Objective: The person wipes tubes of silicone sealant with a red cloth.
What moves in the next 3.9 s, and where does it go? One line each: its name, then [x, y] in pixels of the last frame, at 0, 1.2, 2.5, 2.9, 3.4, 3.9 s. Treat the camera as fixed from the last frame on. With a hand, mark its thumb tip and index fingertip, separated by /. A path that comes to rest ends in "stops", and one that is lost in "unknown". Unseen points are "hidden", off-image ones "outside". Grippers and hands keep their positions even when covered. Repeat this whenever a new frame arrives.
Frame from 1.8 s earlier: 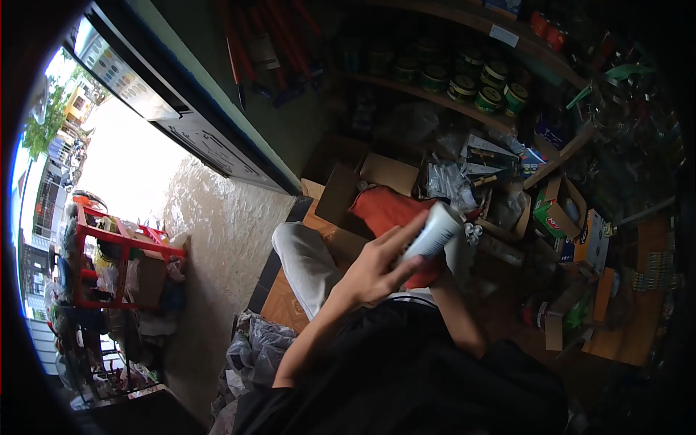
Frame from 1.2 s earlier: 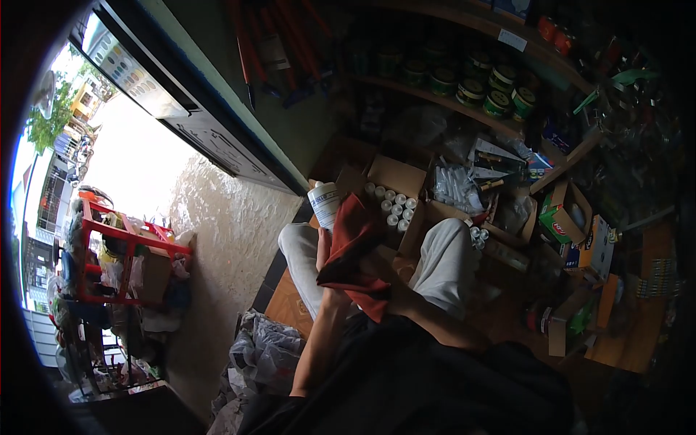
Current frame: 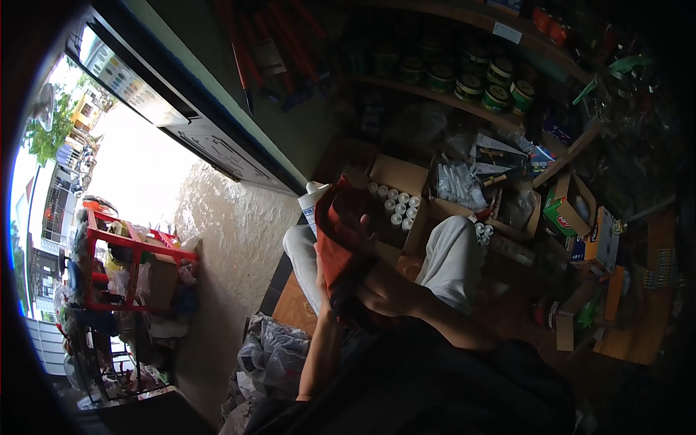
white silicone sealant tube: [318, 215] [286, 230] [324, 233] [321, 258] [329, 271] [324, 258]
red cloth: [344, 248] [312, 250] [353, 265] [367, 315] [375, 313] [367, 301]
left hand: [317, 250]/[339, 218] [295, 256]/[318, 239] [310, 229]/[331, 216] [280, 223]/[294, 190] [288, 238]/[306, 237] [296, 213]/[312, 226]
right hand: [347, 283]/[336, 249] [319, 283]/[311, 268] [352, 287]/[348, 274] [358, 279]/[349, 273] [363, 325]/[336, 312] [354, 290]/[344, 266]

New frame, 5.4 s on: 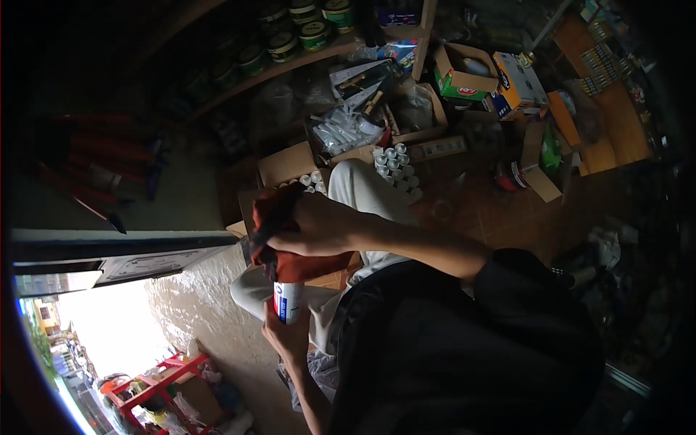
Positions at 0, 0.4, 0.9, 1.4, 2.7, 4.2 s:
white silicone sealant tube: [288, 291] [370, 241] [412, 201] [377, 212] hidden hidden
red cloth: [291, 237] [420, 220] [438, 192] [390, 207] [389, 204] [366, 187]
left hand: [303, 305]/[283, 299] [350, 254]/[339, 230] [297, 321]/[284, 313] [295, 314]/[284, 309] [293, 309]/[283, 307] [293, 308]/[284, 309]
right hand: [268, 238]/[266, 228] [416, 219]/[417, 207] [427, 201]/[435, 189] [389, 216]/[397, 213] [389, 211]/[391, 197] [360, 183]/[360, 178]

